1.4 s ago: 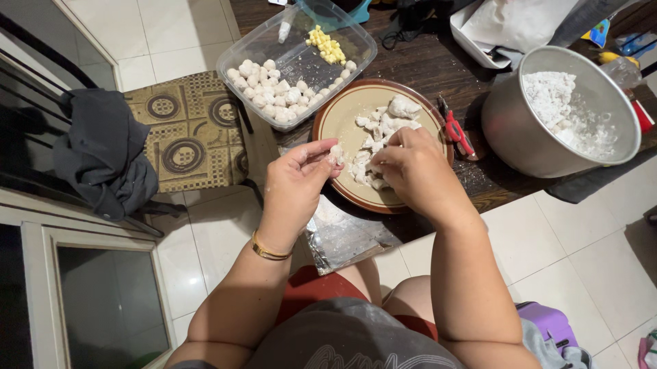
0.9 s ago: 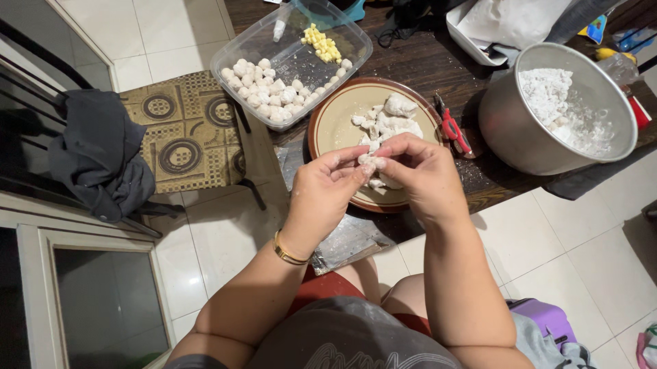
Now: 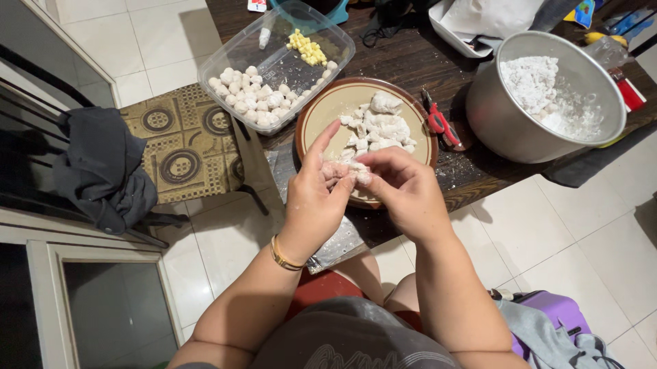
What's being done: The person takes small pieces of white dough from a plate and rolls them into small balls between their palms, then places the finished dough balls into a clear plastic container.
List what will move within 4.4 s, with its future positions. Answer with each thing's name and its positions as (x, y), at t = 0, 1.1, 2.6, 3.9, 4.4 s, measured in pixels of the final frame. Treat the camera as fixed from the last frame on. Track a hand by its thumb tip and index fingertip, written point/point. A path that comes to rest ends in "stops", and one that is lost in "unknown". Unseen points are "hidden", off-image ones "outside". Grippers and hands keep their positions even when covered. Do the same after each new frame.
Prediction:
left hand: (349, 176)/(334, 122) (347, 169)/(346, 162) (344, 180)/(350, 176) (351, 167)/(352, 159) (370, 178)/(358, 125)
right hand: (364, 177)/(363, 160) (361, 178)/(361, 165) (375, 185)/(377, 175) (379, 170)/(375, 166) (379, 174)/(382, 172)

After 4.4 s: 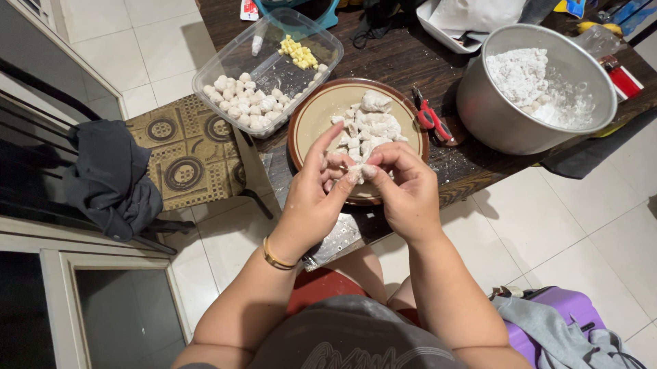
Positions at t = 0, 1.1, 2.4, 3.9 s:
small piece of white dough: (358, 172) (301, 142) (297, 139) (407, 211)
small yellow filling cube: hidden hidden (279, 48) (408, 212)
left hand: (357, 174)/(342, 124) (288, 145)/(296, 149) (286, 142)/(293, 137) (394, 224)/(405, 202)
right hand: (367, 171)/(370, 169) (354, 68)/(353, 61) (291, 58)/(291, 53) (415, 208)/(424, 190)

